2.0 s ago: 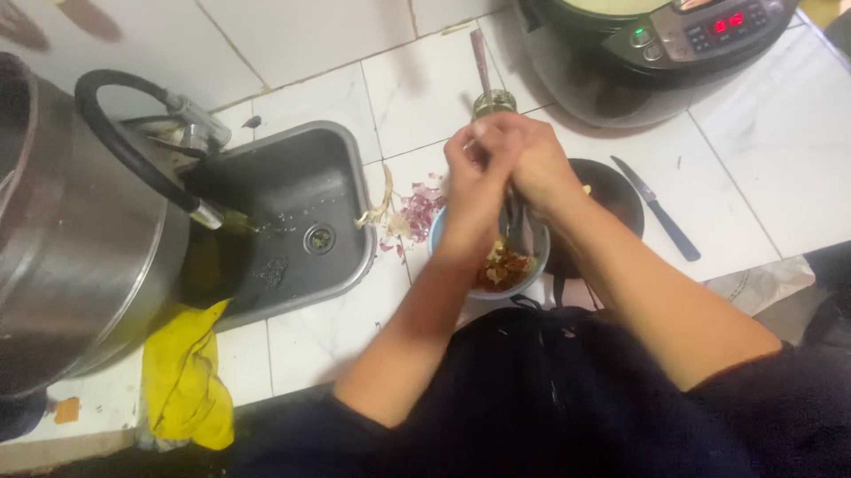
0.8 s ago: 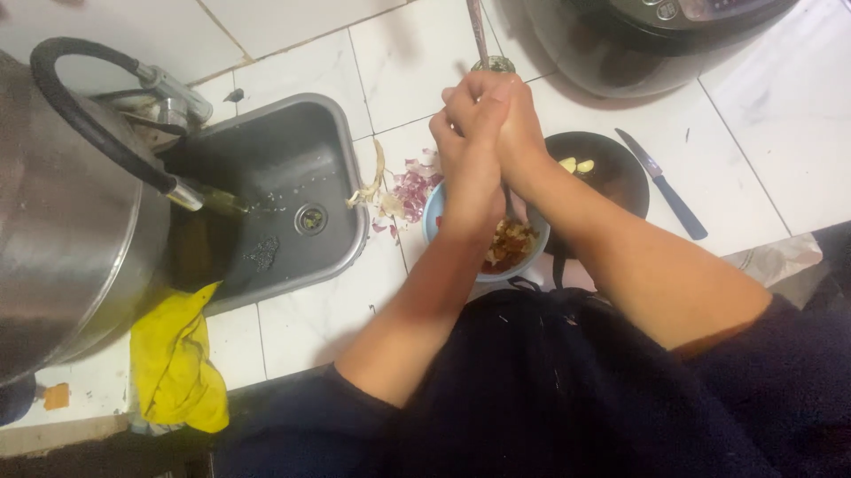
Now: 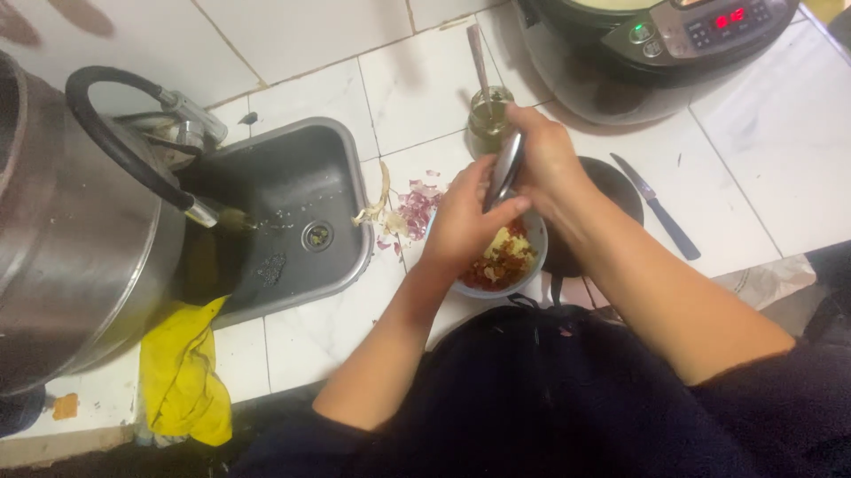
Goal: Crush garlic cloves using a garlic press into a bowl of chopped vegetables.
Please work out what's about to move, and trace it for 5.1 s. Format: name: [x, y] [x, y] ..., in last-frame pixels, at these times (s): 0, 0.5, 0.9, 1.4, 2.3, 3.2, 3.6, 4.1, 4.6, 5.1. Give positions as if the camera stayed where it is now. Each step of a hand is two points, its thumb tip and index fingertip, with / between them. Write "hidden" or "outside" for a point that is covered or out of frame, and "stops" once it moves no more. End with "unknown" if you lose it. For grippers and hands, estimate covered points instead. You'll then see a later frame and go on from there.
metal garlic press: [504, 175] [478, 212] [478, 211] [474, 200] [463, 199] [467, 212] [457, 209] [465, 205] [464, 210] [456, 208]
peeled garlic clove: [563, 190] [563, 190] [563, 190] [563, 190] [563, 190] [572, 191] [482, 206] hidden hidden hidden
peeled garlic clove: [581, 188] [581, 188] [581, 188] [581, 188] [581, 188] [581, 188] [581, 188] [586, 193] [548, 181] [477, 210]
left hand: [528, 199]/[498, 159] [449, 154]/[460, 150] [424, 159]/[441, 158] [456, 161]/[468, 163] [428, 164]/[437, 162] [429, 177]/[436, 173] [435, 176]/[442, 171] [426, 172]/[435, 167] [434, 173]/[440, 172] [437, 173]/[443, 172]
right hand: [517, 100]/[512, 123] [594, 130]/[577, 144] [614, 141]/[594, 145] [480, 224]/[473, 190] [522, 241]/[528, 231] [587, 186]/[587, 179] [484, 198]/[480, 196] [601, 185]/[601, 172] [550, 191]/[550, 178] [509, 218]/[485, 207]

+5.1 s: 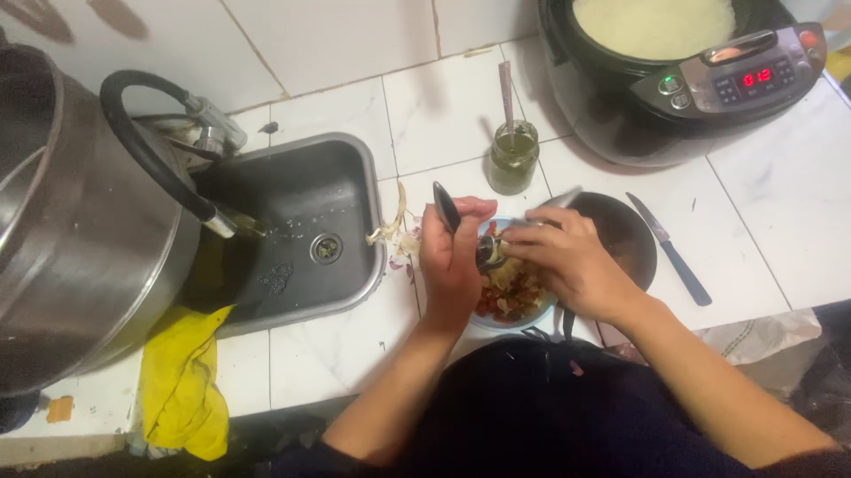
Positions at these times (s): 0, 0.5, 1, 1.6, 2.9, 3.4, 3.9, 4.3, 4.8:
metal garlic press: [484, 247] [496, 250] [495, 248] [493, 251] [529, 216] [523, 215] stops
peeled garlic clove: [584, 228] [584, 228] [551, 221] hidden hidden hidden hidden hidden hidden
left hand: [469, 211]/[474, 210] [465, 213]/[473, 211] [471, 211]/[476, 209] [471, 208]/[479, 207] [559, 253]/[510, 176] [565, 273]/[533, 175] [575, 254]/[504, 159] [566, 238]/[518, 171] [566, 228]/[522, 174]
right hand: [531, 258]/[507, 245] [589, 234]/[590, 219] [565, 217]/[564, 213] [555, 211]/[561, 192] [500, 256]/[530, 165] [507, 264]/[520, 172] [496, 281]/[514, 179] [497, 265]/[513, 181] [491, 249]/[510, 182]

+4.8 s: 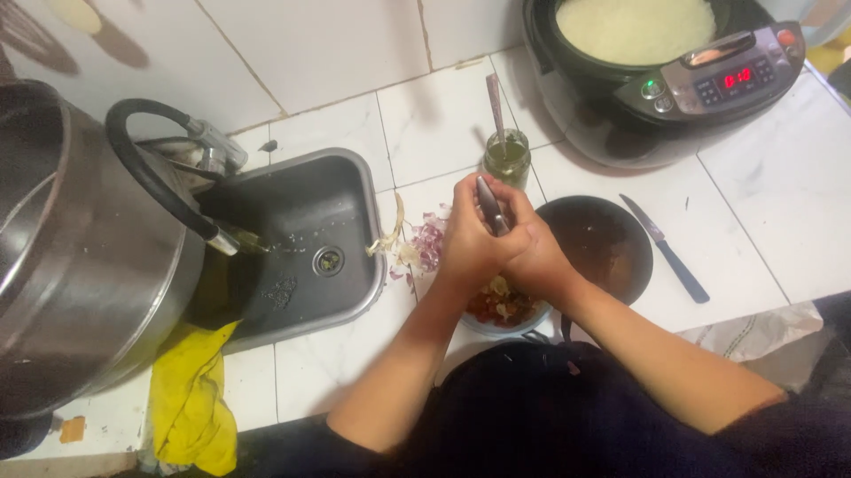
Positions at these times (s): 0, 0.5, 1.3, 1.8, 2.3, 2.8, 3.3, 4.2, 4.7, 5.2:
metal garlic press: [493, 212] [499, 211] [519, 251] [516, 264] [495, 239] [460, 196] [463, 191] [467, 175] [467, 192] [468, 211]
left hand: [539, 227]/[494, 178] [541, 227]/[521, 224] [406, 236]/[402, 229] [526, 264]/[450, 191] [544, 278]/[514, 223] [520, 274]/[497, 235] [477, 282]/[471, 255] [458, 305]/[464, 286] [506, 207]/[517, 199] [492, 203]/[504, 217]
right hand: [469, 254]/[482, 187] [475, 249]/[477, 192] [510, 206]/[492, 161] [489, 242]/[467, 193] [472, 238]/[475, 169] [436, 218]/[437, 173] [439, 212]/[431, 186] [435, 182]/[437, 165] [459, 178]/[454, 177] [454, 145]/[458, 166]

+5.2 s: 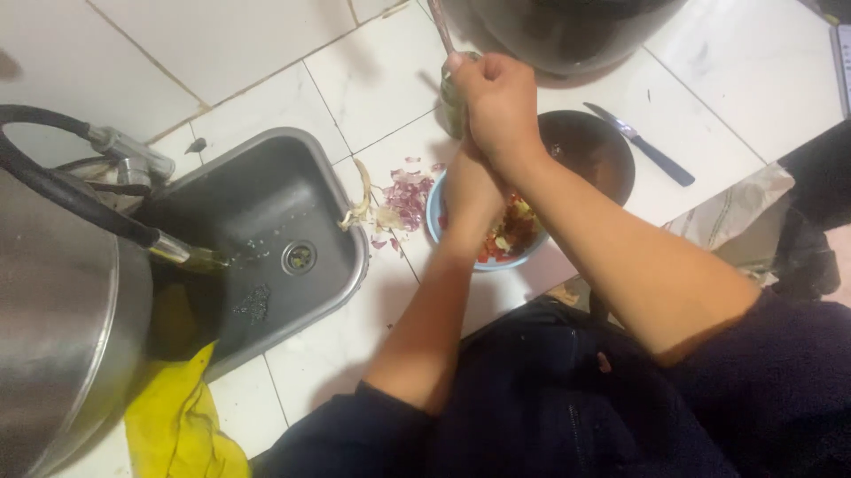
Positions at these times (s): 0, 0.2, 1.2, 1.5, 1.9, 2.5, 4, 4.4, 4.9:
metal garlic press: [480, 142] [483, 150] hidden hidden hidden [585, 165] [481, 188] [492, 183] [481, 194]
blue-handled knife: [640, 142] [640, 142] [640, 142] [640, 142] [640, 142] [640, 142] [648, 137] [652, 145] [552, 191]
left hand: [498, 132]/[509, 149] [516, 159]/[516, 156] [593, 159]/[561, 159] [585, 166]/[553, 154] [571, 166]/[550, 165] [606, 186]/[575, 174] [448, 130]/[465, 148] [462, 141]/[475, 158] [459, 148]/[474, 163]
right hand: [456, 65]/[461, 92] [465, 111]/[469, 77] [556, 140]/[556, 137] [564, 143]/[568, 143] [582, 170]/[589, 166] [609, 175]/[617, 170] [654, 150]/[678, 141] [652, 161]/[655, 154] [584, 215]/[559, 194]

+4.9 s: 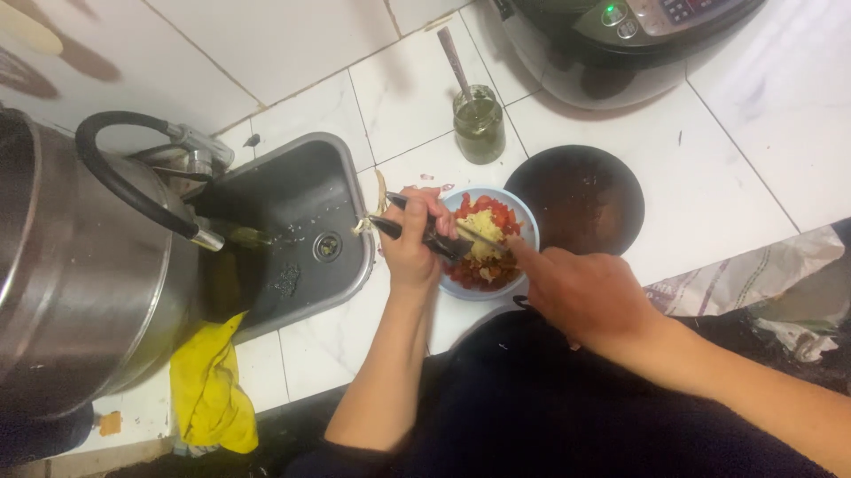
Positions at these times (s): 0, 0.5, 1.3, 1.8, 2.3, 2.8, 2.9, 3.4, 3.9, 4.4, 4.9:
metal garlic press: [433, 239] [433, 235] [425, 232] [470, 232] [471, 238] [457, 235] [461, 236] [451, 237] [452, 217] [458, 206] [464, 217]
blue-handled knife: [499, 247] [527, 235] [562, 187] [578, 216] stops
left hand: [414, 195]/[434, 207] [397, 190]/[422, 205] [390, 186]/[416, 199] [495, 194]/[481, 198] [466, 192]/[477, 181] [386, 183]/[391, 176] [393, 177]/[396, 172] [412, 166]/[416, 168] [410, 172]/[415, 180] [444, 178]/[454, 194] [389, 176]/[400, 188]
right hand: [537, 271]/[514, 247] [557, 269]/[542, 248] [596, 239]/[577, 191] [489, 196]/[493, 164] [502, 162]/[494, 181] [556, 157]/[537, 175] [553, 169]/[545, 171] [461, 228]/[465, 221] [487, 232]/[490, 225] [472, 230]/[457, 213] [526, 232]/[529, 227]

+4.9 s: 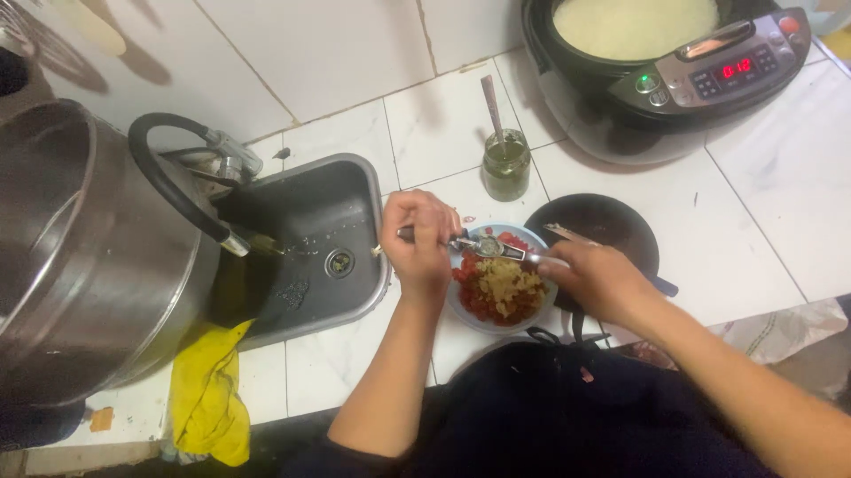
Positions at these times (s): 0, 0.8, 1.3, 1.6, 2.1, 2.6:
metal garlic press: [487, 247] [484, 217] [485, 207] stops
left hand: [431, 199]/[436, 211] [555, 274]/[496, 230] [554, 267]/[500, 229] [547, 264]/[509, 228] [541, 251]/[503, 227] [518, 257]/[503, 241]
right hand: [540, 269]/[542, 266] [546, 274]/[538, 272] [543, 273]/[533, 265] [550, 264]/[533, 262] [530, 271]/[525, 253] [535, 268]/[538, 248]

